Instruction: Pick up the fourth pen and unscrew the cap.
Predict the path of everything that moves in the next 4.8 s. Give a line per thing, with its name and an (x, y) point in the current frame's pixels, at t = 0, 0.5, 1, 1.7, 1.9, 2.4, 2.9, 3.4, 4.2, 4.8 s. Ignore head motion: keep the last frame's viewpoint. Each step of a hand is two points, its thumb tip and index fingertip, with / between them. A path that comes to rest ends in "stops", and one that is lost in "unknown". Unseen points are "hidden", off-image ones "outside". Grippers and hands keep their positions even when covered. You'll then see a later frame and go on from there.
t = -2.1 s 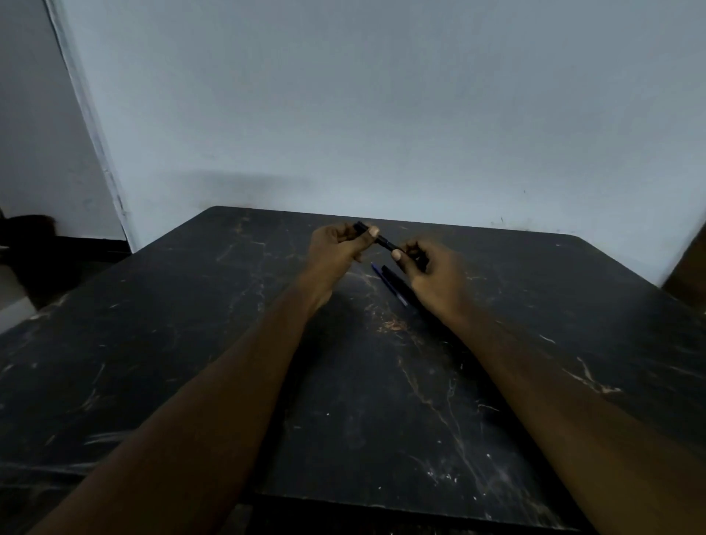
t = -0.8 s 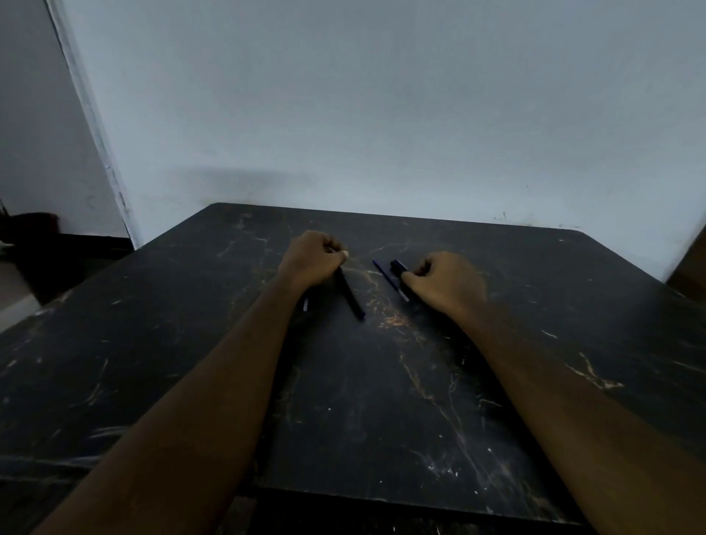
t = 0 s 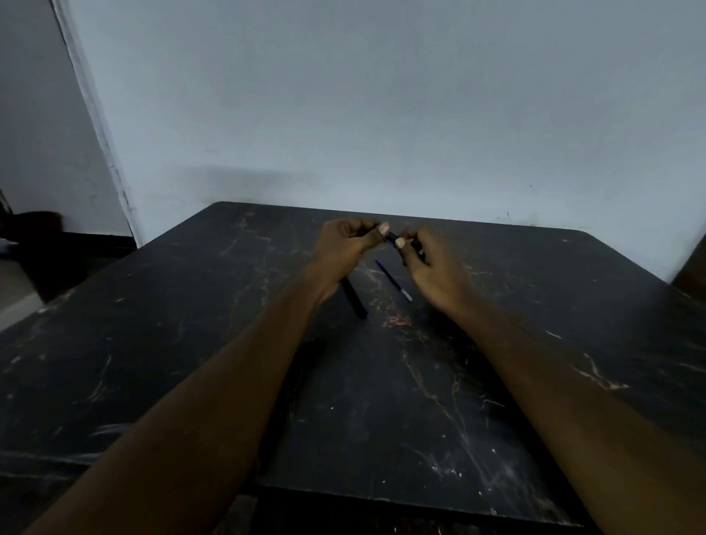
black pen barrel: (408, 247) (409, 249) (425, 256) (427, 255) (427, 255) (415, 248) (412, 249) (419, 242) (408, 236) (408, 242)
black pen cap: (387, 234) (381, 233) (365, 231) (374, 282) stops
blue-tipped pen grip section: hidden hidden (409, 243) (411, 241) (410, 240) (389, 233) (388, 232) (393, 222) (385, 218) (379, 220)
left hand: (386, 227)/(387, 232) (379, 226)/(384, 225) (355, 217)/(349, 219) (377, 258)/(369, 262) (372, 255)/(367, 259) (383, 235)/(386, 230) (388, 226)/(391, 229) (392, 220)/(394, 218) (377, 209)/(384, 213) (371, 202)/(380, 213)
right hand: (399, 242)/(399, 248) (394, 237)/(386, 238) (407, 250)/(421, 272) (410, 250)/(422, 274) (410, 246)/(419, 267) (402, 242)/(399, 258) (402, 247)/(400, 262) (410, 240)/(407, 244) (408, 233)/(401, 248) (396, 238)/(394, 253)

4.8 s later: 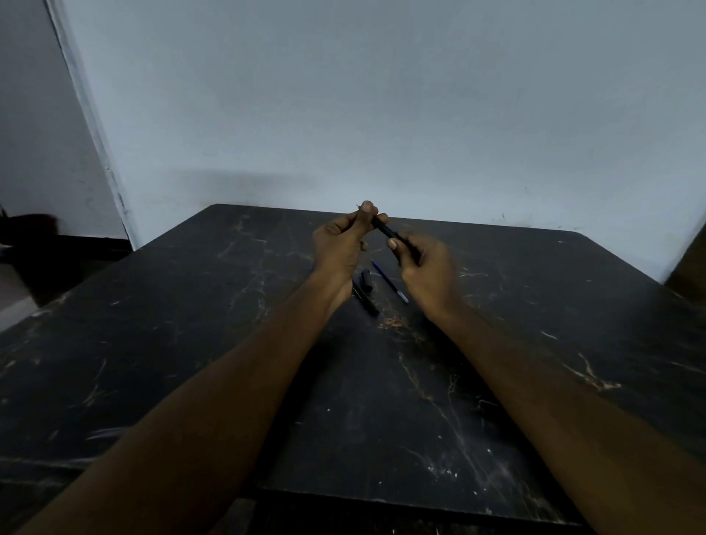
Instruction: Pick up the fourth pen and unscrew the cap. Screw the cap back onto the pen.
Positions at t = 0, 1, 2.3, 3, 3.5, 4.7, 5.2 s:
black pen barrel: (405, 244) (403, 244) (403, 246) (404, 246) (402, 248) (426, 244) (422, 244)
blue-tipped pen grip section: (376, 222) (374, 220) (371, 224) (374, 222) (361, 219) (376, 283) (388, 282)
blue ink refill: hidden hidden hidden hidden (378, 232) (404, 223) (401, 224)
left hand: (368, 204)/(377, 215) (379, 216)/(358, 204) (375, 211)/(364, 208) (368, 208)/(370, 208) (353, 204)/(353, 212) (392, 263)/(378, 260) (377, 236)/(371, 252)
right hand: (393, 240)/(390, 254) (400, 239)/(391, 250) (397, 241)/(389, 249) (399, 240)/(389, 247) (394, 247)/(386, 232) (420, 241)/(415, 229) (415, 240)/(409, 230)

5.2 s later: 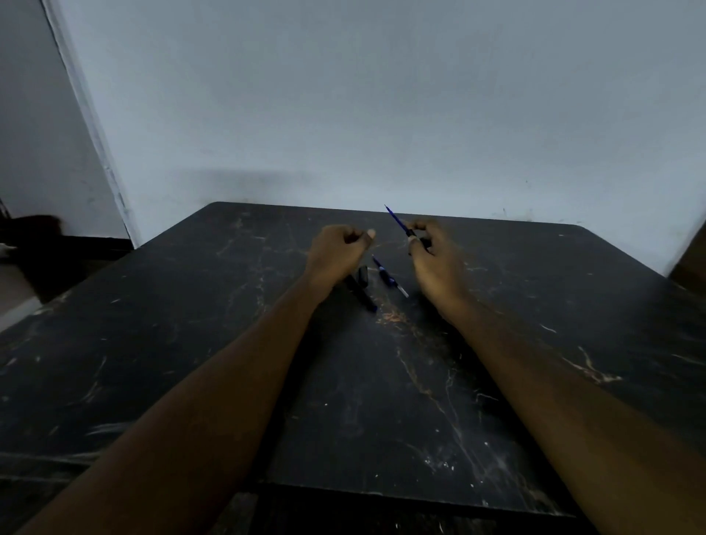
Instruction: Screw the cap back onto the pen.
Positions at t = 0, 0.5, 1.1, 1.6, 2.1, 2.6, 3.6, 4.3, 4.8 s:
black pen barrel: (419, 239) (407, 250) (409, 247) (411, 259) (414, 269) (417, 267) (408, 250) (405, 245) (409, 244)
blue ink refill: (392, 279) (392, 279) (392, 279) (392, 279) (392, 279) (391, 262) (348, 220) (373, 226) (382, 229)
blue ink refill: (397, 220) (379, 230) (319, 265) (319, 290) (314, 297) stops
left hand: (374, 232)/(369, 248) (365, 216)/(369, 223) (322, 224)/(320, 234) (327, 258)/(327, 252) (331, 246)/(330, 244) (352, 241)/(351, 242) (334, 203)/(339, 214) (361, 204)/(374, 218) (378, 216)/(385, 233)
right hand: (412, 236)/(407, 226) (393, 241)/(386, 235) (398, 242)/(390, 235) (397, 261)/(400, 268) (393, 278)/(409, 284) (406, 271)/(426, 281) (399, 247)/(400, 252) (395, 241)/(397, 243) (399, 239)/(398, 250)

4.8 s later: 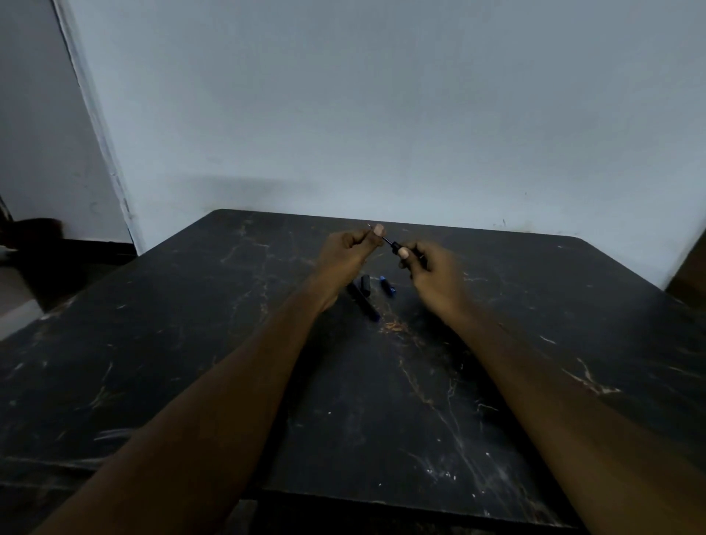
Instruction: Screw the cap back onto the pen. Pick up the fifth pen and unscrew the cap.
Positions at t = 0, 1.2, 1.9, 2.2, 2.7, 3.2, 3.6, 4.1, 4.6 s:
black pen barrel: (410, 254) (425, 254) (425, 254) (422, 254) (422, 255) (422, 256) (419, 259) (412, 262) (412, 262)
blue-tipped pen grip section: (387, 287) (369, 228) (362, 228) (363, 231) (362, 230) (361, 231) (367, 240) (376, 249) (377, 248)
blue ink refill: (385, 239) (399, 234) (395, 238) (393, 240) (393, 241) (392, 243) (392, 250) hidden hidden
left hand: (381, 226)/(387, 243) (370, 229)/(371, 230) (362, 229)/(364, 226) (364, 230)/(364, 227) (363, 232)/(363, 229) (362, 231)/(364, 229) (367, 242)/(368, 236) (378, 254)/(382, 246) (379, 255)/(384, 244)
right hand: (401, 249)/(400, 260) (414, 250)/(415, 254) (414, 250)/(414, 248) (413, 252)/(411, 251) (412, 253)/(410, 249) (412, 255)/(409, 251) (407, 259)/(406, 252) (398, 267)/(402, 255) (400, 263)/(402, 255)

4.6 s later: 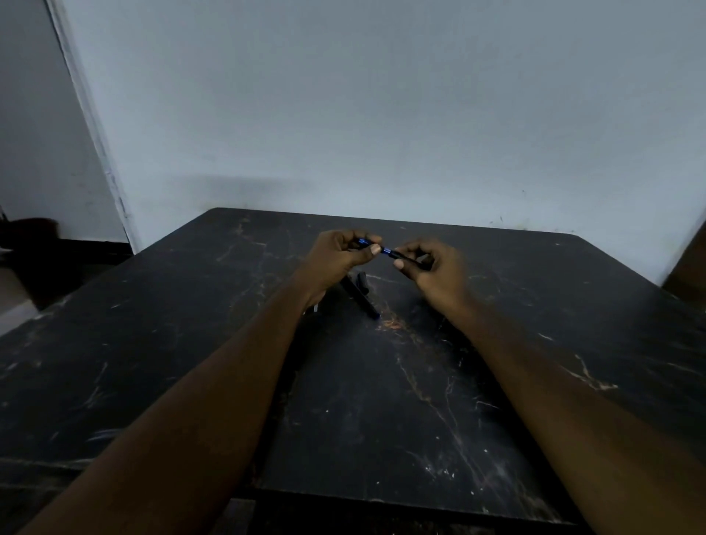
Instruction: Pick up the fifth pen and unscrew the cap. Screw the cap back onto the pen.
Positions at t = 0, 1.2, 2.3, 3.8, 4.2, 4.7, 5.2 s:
black pen barrel: (409, 259) (401, 251) (403, 253) (402, 255) (401, 253) (399, 253) (411, 245)
blue-tipped pen grip section: (374, 246) (377, 232) (376, 231) (374, 237) (378, 234) (373, 237) (391, 223)
left hand: (376, 252)/(381, 242) (372, 217)/(375, 229) (372, 221)/(375, 224) (374, 227)/(375, 240) (376, 223)/(378, 233) (374, 226)/(374, 239) (382, 277)/(365, 267)
right hand: (397, 261)/(399, 252) (391, 249)/(389, 252) (392, 251)/(396, 252) (391, 253)/(392, 261) (391, 252)/(393, 267) (391, 252)/(385, 267) (408, 240)/(401, 254)

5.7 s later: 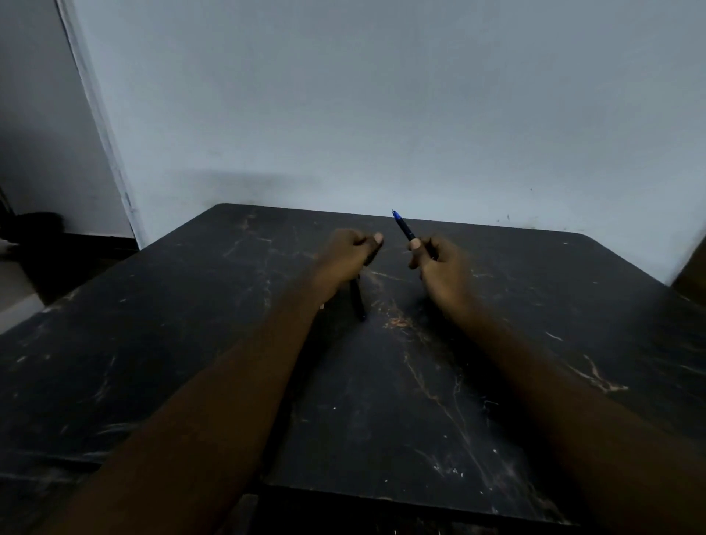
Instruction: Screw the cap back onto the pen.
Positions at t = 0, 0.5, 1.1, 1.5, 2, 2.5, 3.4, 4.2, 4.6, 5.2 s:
black capped pen: (357, 299) (357, 299) (357, 299) (357, 299) (357, 299) (357, 299) (346, 274) (372, 265) (375, 262) (386, 268)
black pen barrel: (420, 243) (402, 251) (408, 255) (409, 258) (409, 257) (408, 260) (372, 280) (390, 272) (393, 271) (399, 271)
black pen cap: (372, 253) (361, 224) (382, 236) (385, 240) (383, 238) (388, 249) (365, 272) (381, 263) (386, 262) (390, 262)
blue-tipped pen grip section: (400, 222) (382, 236) hidden hidden hidden hidden hidden hidden hidden hidden
blue ink refill: (322, 306) (322, 306) (322, 306) (322, 306) (322, 306) (322, 306) (333, 295) (357, 299) (359, 297) (362, 292)
blue ink refill: hidden hidden hidden hidden hidden (311, 306) (330, 298) (353, 301) (355, 299) (359, 295)
left hand: (381, 232)/(373, 259) (347, 210)/(359, 224) (372, 222)/(375, 232) (372, 232)/(379, 230) (372, 230)/(376, 229) (351, 239)/(355, 233) (330, 261)/(340, 254) (347, 266)/(356, 264) (351, 269)/(361, 265) (360, 262)/(357, 265)
right hand: (415, 238)/(409, 253) (399, 253)/(403, 259) (398, 252)/(400, 259) (403, 254)/(403, 268) (400, 252)/(399, 266) (399, 262)/(404, 260) (355, 289)/(362, 271) (390, 281)/(404, 284) (383, 279)/(400, 276) (392, 274)/(414, 273)

